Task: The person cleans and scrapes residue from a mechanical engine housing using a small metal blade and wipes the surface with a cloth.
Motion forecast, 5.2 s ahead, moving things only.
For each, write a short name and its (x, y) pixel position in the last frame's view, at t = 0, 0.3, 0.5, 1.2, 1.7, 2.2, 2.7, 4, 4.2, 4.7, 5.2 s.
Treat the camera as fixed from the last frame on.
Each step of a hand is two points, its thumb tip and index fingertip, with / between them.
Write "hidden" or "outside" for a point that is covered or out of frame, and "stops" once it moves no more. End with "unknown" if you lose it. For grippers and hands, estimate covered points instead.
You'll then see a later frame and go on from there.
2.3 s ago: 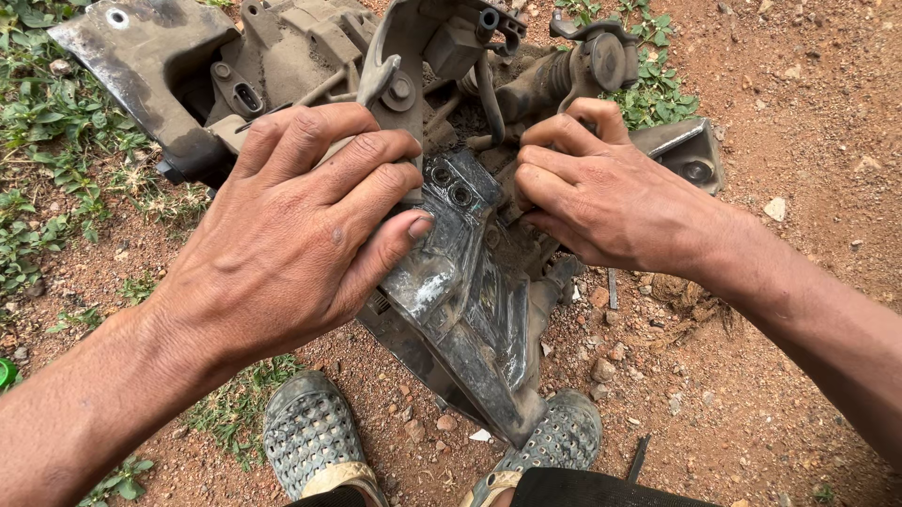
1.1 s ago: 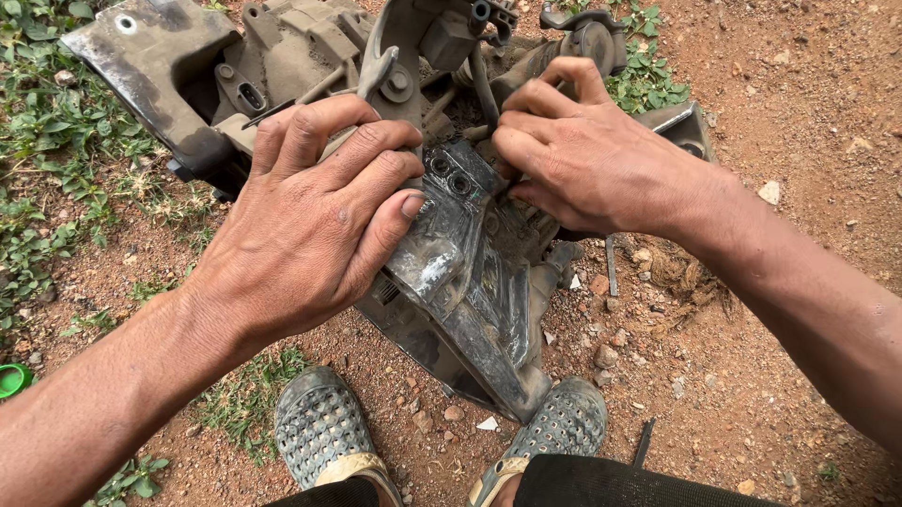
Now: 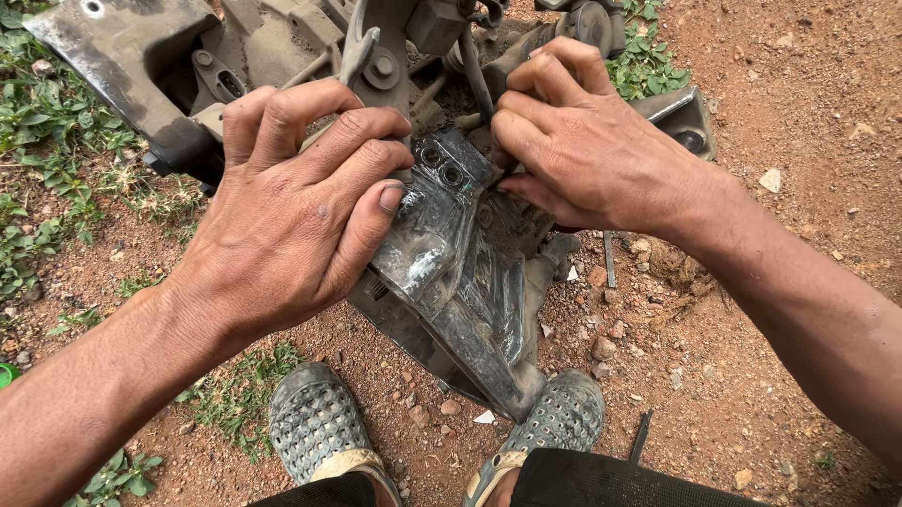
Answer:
short metal scraper blade: hidden hidden hidden hidden hidden hidden (524, 209) (519, 244) (513, 255) (509, 258) (527, 244)
right hand: (506, 198)/(517, 149) (517, 222)/(509, 181) (507, 187)/(531, 151) (494, 193)/(481, 140) (511, 213)/(508, 191) (507, 212)/(514, 193) (540, 214)/(550, 196) (534, 273)/(542, 266) (536, 273)/(546, 275) (535, 271)/(550, 282) (555, 258)/(553, 257)

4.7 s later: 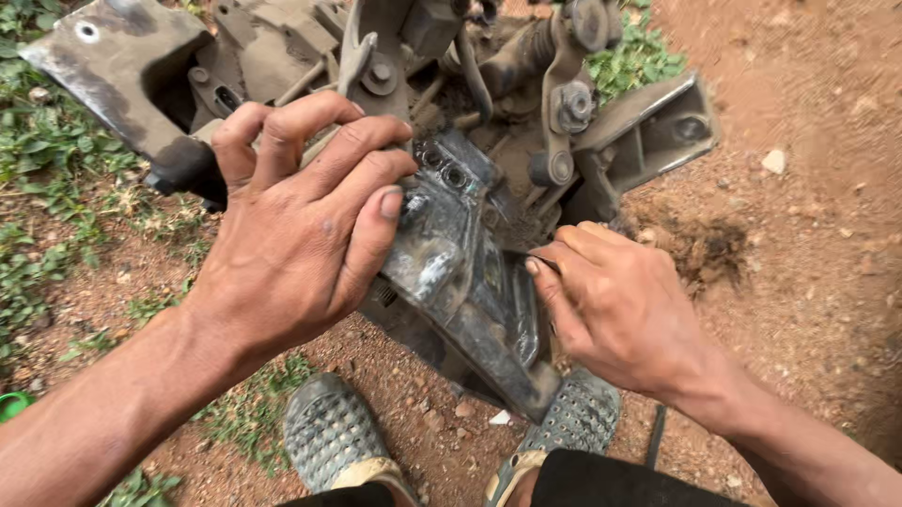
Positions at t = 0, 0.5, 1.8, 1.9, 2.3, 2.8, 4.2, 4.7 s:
short metal scraper blade: (519, 253) (535, 238) (512, 220) (544, 210) (546, 211) (511, 215) (521, 213) (530, 214)
left hand: (393, 197)/(400, 166) (393, 199)/(403, 166) (385, 180)/(400, 154) stops
right hand: (545, 266)/(562, 276) (565, 251)/(562, 250) (532, 227)/(523, 215) (538, 222)/(527, 216) (533, 223)/(522, 221) (542, 245)/(523, 220) (513, 216)/(499, 192) (517, 217)/(511, 201)

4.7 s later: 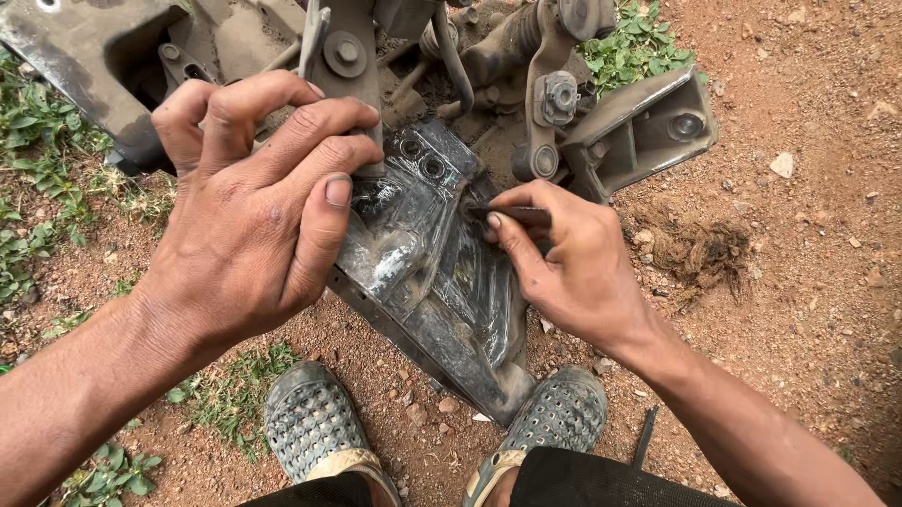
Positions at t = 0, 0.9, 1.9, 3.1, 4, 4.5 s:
dirty metal gearbox housing: (417, 158) (423, 169) (402, 100) (427, 153) (420, 151) (416, 154)
short metal scraper blade: (510, 215) hidden hidden (495, 222) (497, 239) (491, 193)
left hand: (340, 175)/(367, 145) (383, 114)/(326, 54) outside (332, 70)/outside (333, 60)/(328, 34) (334, 53)/outside
right hand: (497, 219)/(492, 202) (610, 197)/(585, 158) outside (529, 231)/(508, 214) (517, 256)/(502, 247) (491, 208)/(491, 192)

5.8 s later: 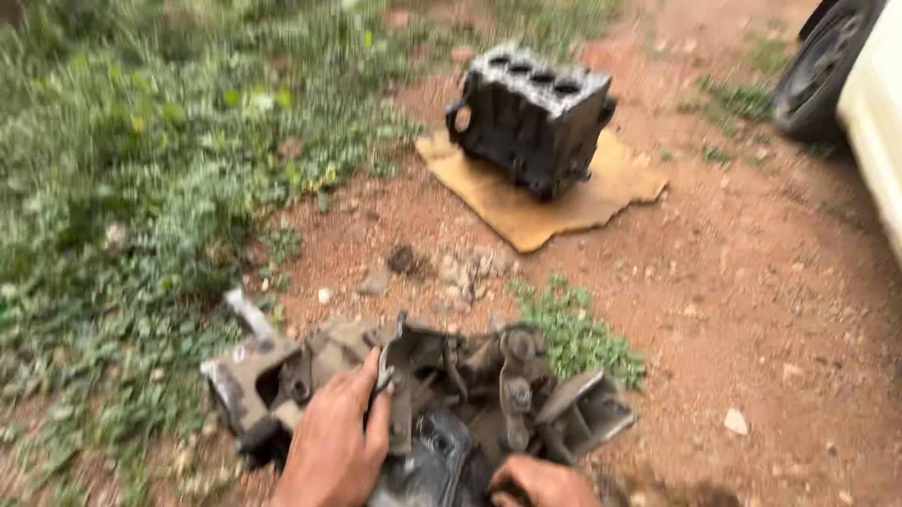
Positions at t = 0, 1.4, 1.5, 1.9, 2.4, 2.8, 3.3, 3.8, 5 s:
dirty metal gearbox housing: (430, 430) (427, 326) (428, 329) (431, 325) stops
short metal scraper blade: hidden (491, 361) (508, 356) (481, 347) (514, 340) (494, 363) (469, 361) hidden hidden
left hand: (386, 388)/(376, 343) (406, 278)/(374, 223) (403, 278)/(374, 229) (405, 278)/(375, 231) (408, 277)/(375, 234) (407, 276)/(373, 232) (408, 274)/(377, 235) (409, 273)/(373, 221) (412, 272)/(376, 234)
right hand: (502, 493)/(501, 476) (492, 370)/(494, 369) (499, 362)/(501, 362) (496, 371)/(499, 362) (513, 353)/(500, 361) (493, 367)/(499, 359) (492, 382)/(473, 358) (513, 376)/(490, 364) (501, 386)/(484, 372)

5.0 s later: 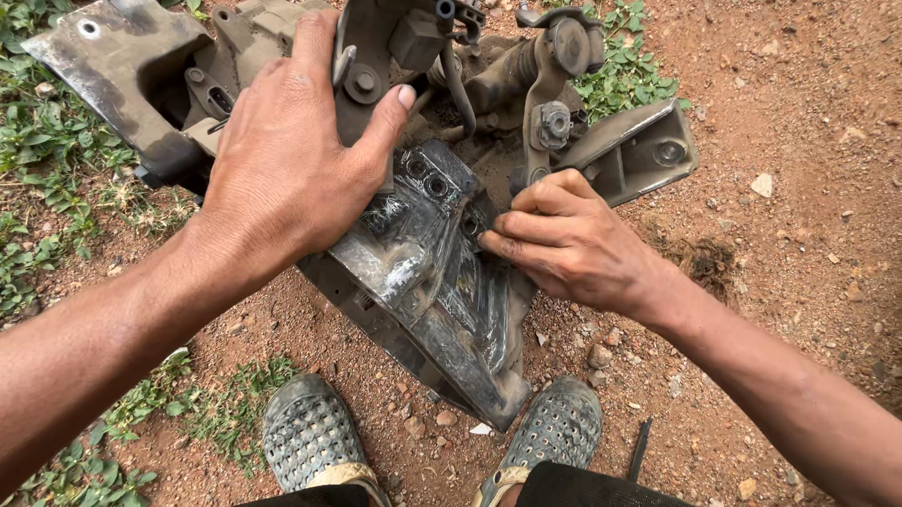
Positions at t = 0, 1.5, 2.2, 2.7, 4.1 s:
right hand: (508, 266)/(489, 249) (506, 276)/(512, 263) (515, 267)/(506, 247) (514, 264)/(509, 246) (602, 287)/(596, 283)

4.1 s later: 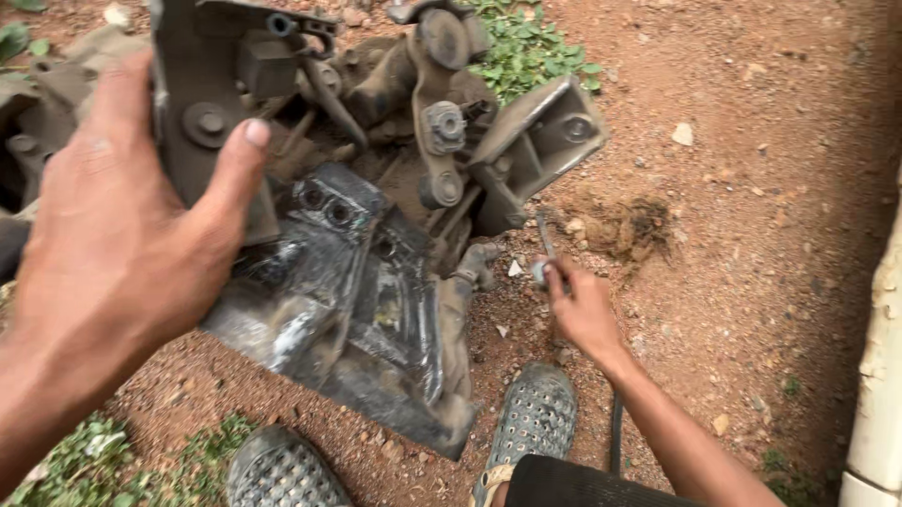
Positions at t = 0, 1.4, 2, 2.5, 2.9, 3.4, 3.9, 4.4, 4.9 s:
dirty metal gearbox housing: (321, 206) (305, 207) (304, 210) (298, 216) stops
short metal scraper blade: (541, 272) (469, 322) stops
long thin metal blade: (545, 239) (449, 224) (456, 242) (411, 249) (455, 251) (436, 238) (409, 251) (417, 242) (398, 241)
left hand: (252, 131)/(179, 71) (255, 145)/(150, 36) (255, 147)/(155, 43) (249, 143)/(155, 42) (249, 142)/(149, 37) (243, 140)/(158, 47) (245, 142)/(154, 45) (244, 141)/(171, 70) (244, 141)/(162, 68)
right hand: (551, 269)/(547, 264) (436, 245)/(423, 225) (444, 254)/(430, 240) (436, 267)/(419, 250) (446, 250)/(435, 230) (435, 247)/(425, 238) (424, 266)/(410, 237) (431, 248)/(397, 227) (438, 263)/(418, 233)

